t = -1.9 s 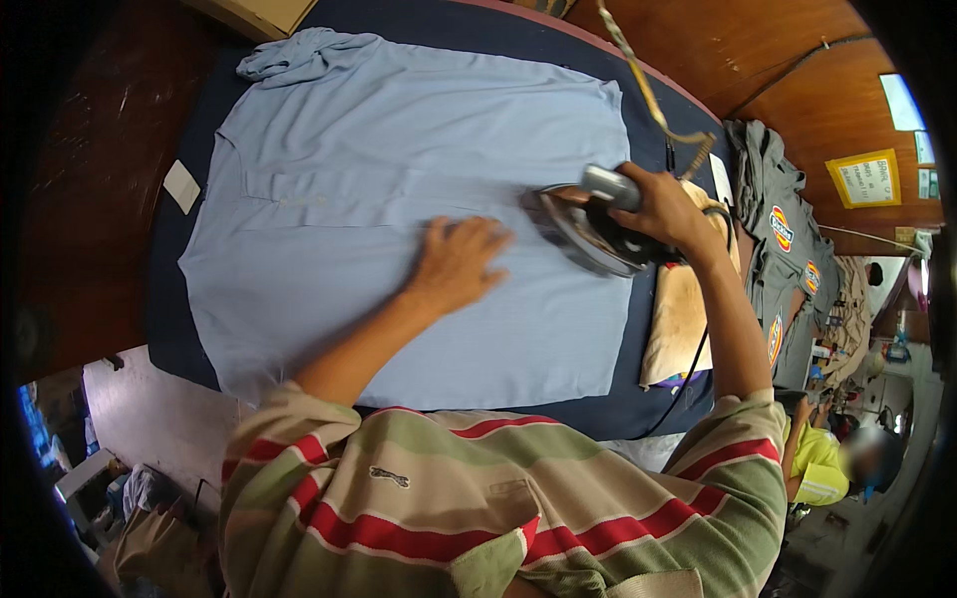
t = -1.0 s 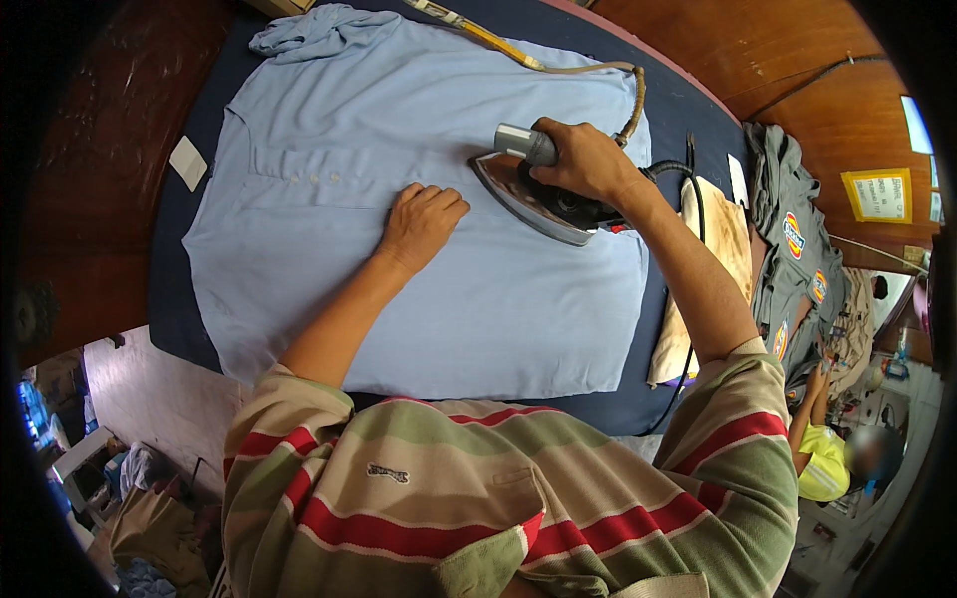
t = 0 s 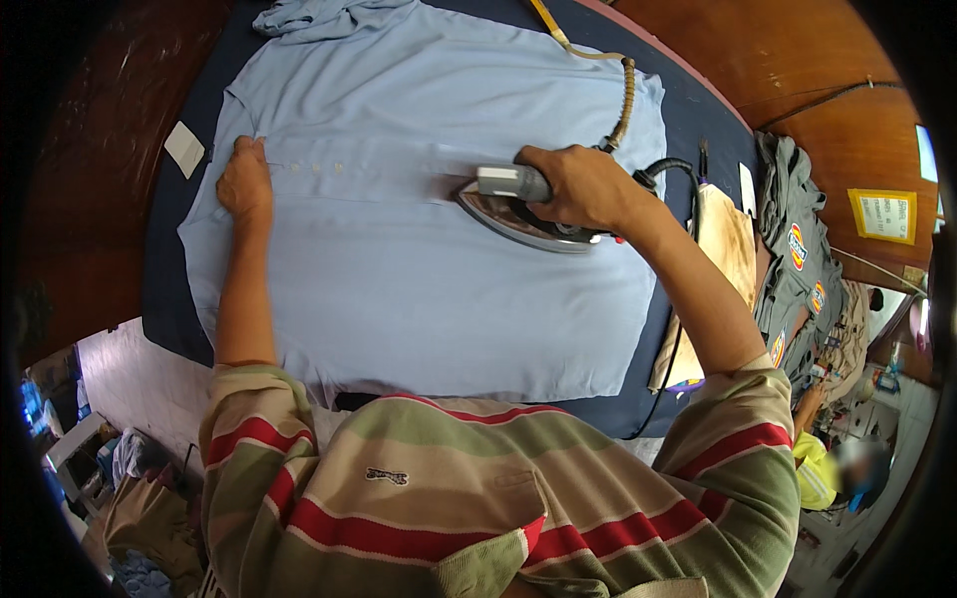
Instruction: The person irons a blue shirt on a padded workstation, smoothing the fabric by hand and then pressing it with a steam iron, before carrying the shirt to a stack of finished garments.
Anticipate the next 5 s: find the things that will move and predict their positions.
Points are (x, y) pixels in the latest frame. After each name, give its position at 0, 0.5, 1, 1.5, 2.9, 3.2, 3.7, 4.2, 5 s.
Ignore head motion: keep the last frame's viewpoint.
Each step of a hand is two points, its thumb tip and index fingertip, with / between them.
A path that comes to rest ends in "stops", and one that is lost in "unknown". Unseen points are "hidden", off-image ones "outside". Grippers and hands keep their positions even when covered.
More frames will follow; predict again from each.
steam iron: (531, 209) (529, 212) (538, 219) (529, 171) (665, 256) (653, 231) (620, 189) (613, 222) (613, 287)
light blue buttoned shirt: (422, 206) (426, 205) (422, 206) (425, 208) (451, 213) stops
left hand: (261, 138)/(249, 150) (256, 138)/(244, 148) (257, 138)/(245, 147) (256, 138)/(244, 146) (247, 142)/(236, 150) stops
right hand: (543, 195)/(534, 163) (542, 208)/(536, 178) (546, 212)/(542, 179) (504, 135)/(531, 125) (689, 209)/(698, 216) (666, 196)/(678, 188) (603, 171)/(609, 146) (598, 226)/(605, 194) (618, 292)/(629, 266)

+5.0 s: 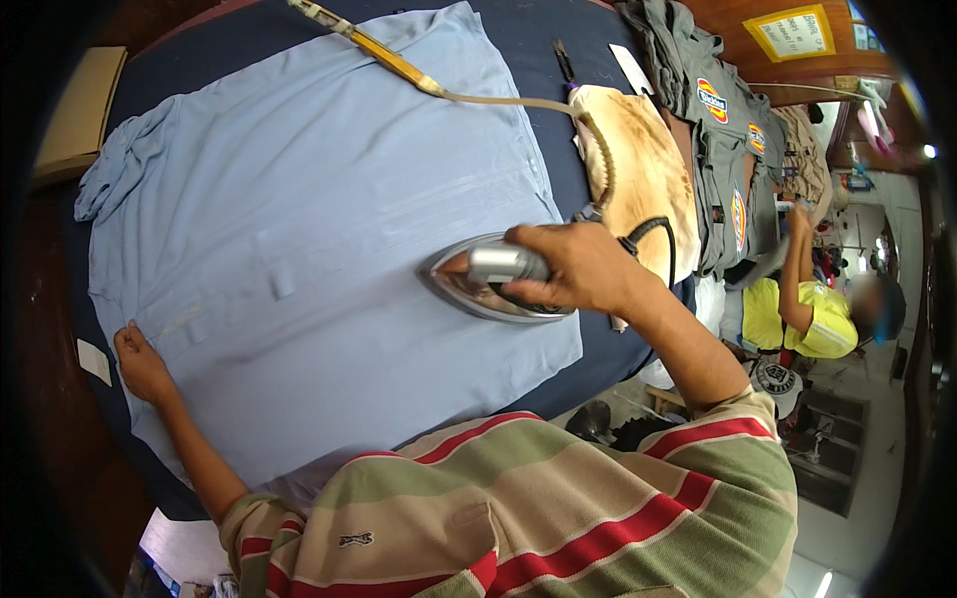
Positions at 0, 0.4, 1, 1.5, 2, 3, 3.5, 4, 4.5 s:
steam iron: (505, 278) (546, 204) (569, 203) (551, 205) (481, 203) (558, 305) (584, 293) (667, 258) (661, 213)
left hand: (131, 322)/(129, 331) (131, 323)/(128, 331) (133, 323)/(131, 330) (135, 325)/(133, 332) (137, 327)/(134, 336) (136, 311)/(119, 311) (231, 291)/(216, 276) (293, 491)/(276, 495) (382, 488)/(373, 472)
right hand: (512, 283)/(514, 242) (540, 152)/(569, 150) (573, 135)/(590, 136) (551, 156)/(572, 139) (496, 199)/(477, 163) (559, 271)/(580, 246) (601, 233)/(619, 224) (679, 200)/(684, 179) (498, 113)/(498, 86)

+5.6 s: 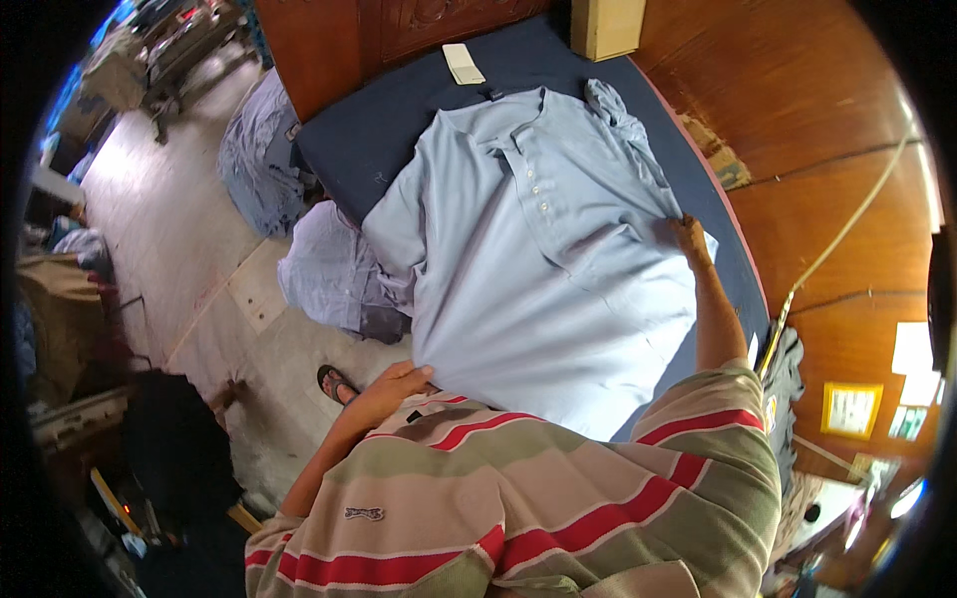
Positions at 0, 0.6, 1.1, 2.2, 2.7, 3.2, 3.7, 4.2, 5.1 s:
light blue buttoned shirt: (538, 269) (263, 253) (121, 163) hidden (36, 306) hidden hidden hidden hidden
left hand: (424, 365)/(434, 374) (58, 256)/(68, 246) unknown
right hand: (670, 222)/(671, 218) (355, 136)/(358, 128) unknown

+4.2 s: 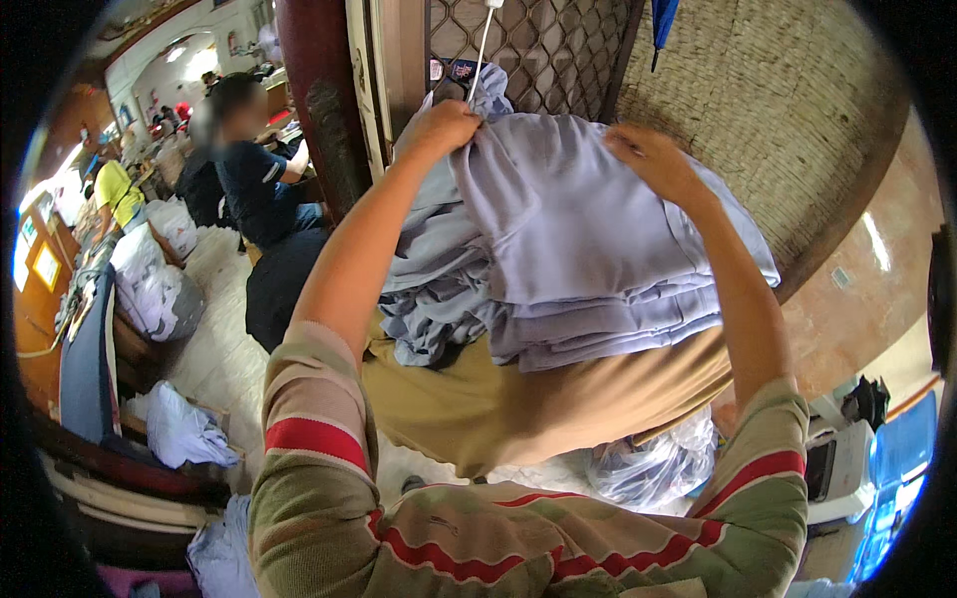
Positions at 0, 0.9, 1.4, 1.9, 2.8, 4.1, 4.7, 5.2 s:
light blue buttoned shirt: (591, 209) (537, 197) (569, 204) (581, 229) (605, 218) (623, 224) (607, 224) (607, 224)
left hand: (485, 114)/(468, 125) (453, 88)/(458, 81) (371, 142)/(366, 126) (514, 103)/(496, 108) (621, 286)/(637, 248) (626, 146)/(624, 134) (545, 225)/(551, 181) (335, 342)/(330, 313)
right hand: (610, 146)/(608, 138) (472, 101)/(466, 96) (620, 96)/(616, 96) (658, 125)/(652, 121) (629, 135)/(615, 118) (665, 125)/(657, 117) (757, 257)/(744, 235) (573, 263)/(537, 236)

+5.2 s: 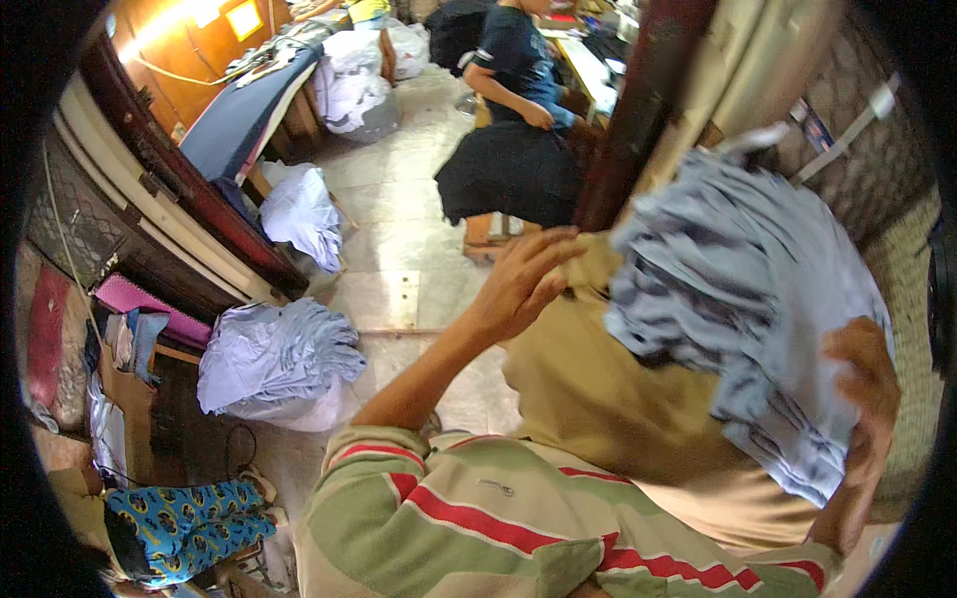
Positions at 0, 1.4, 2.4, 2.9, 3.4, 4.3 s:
wrinkled light blue shirt: hidden (297, 208) (288, 168) (266, 129) (253, 120) (237, 110)
left hand: (566, 283)/(579, 249) (327, 253)/(330, 263) (264, 193)/(267, 197) (230, 117)/(225, 129) unknown
right hand: (840, 434)/(837, 384) (425, 153)/(424, 155) (381, 100)/(381, 103) (367, 85)/(366, 88) (298, 33)/(297, 35) (251, 100)/(246, 107)

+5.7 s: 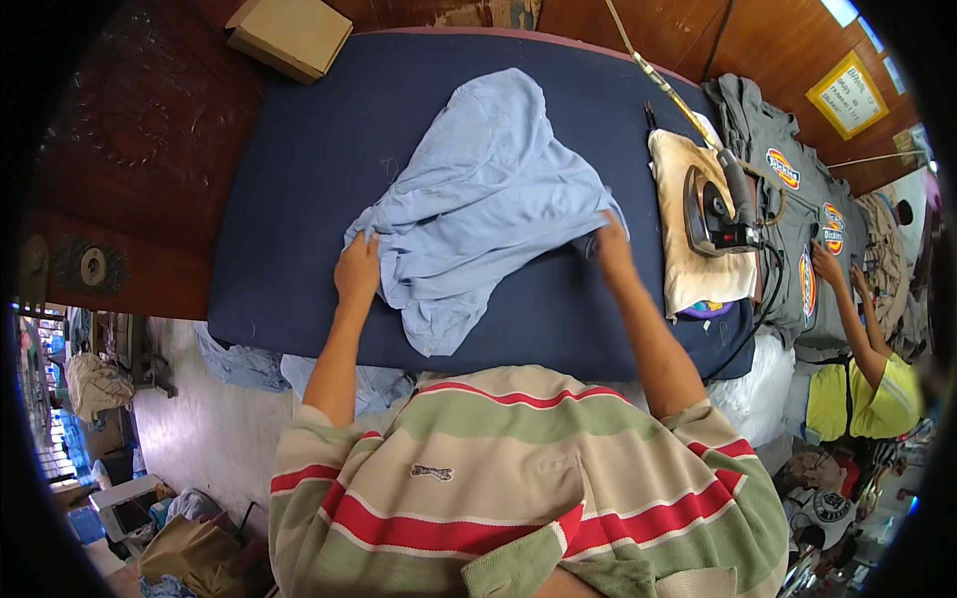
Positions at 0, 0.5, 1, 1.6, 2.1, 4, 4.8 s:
wrinkled light blue shirt: (476, 209) (467, 96) outside (349, 226) (375, 228) (514, 135) (407, 209)
left hand: (378, 235)/(364, 232) (199, 71)/(226, 56) (128, 130)/(140, 124) (420, 280)/(391, 245) (426, 171)/(417, 155) (409, 219)/(426, 82) (467, 143)/(472, 122)
right hand: (590, 215)/(587, 208) (791, 12)/outside unknown

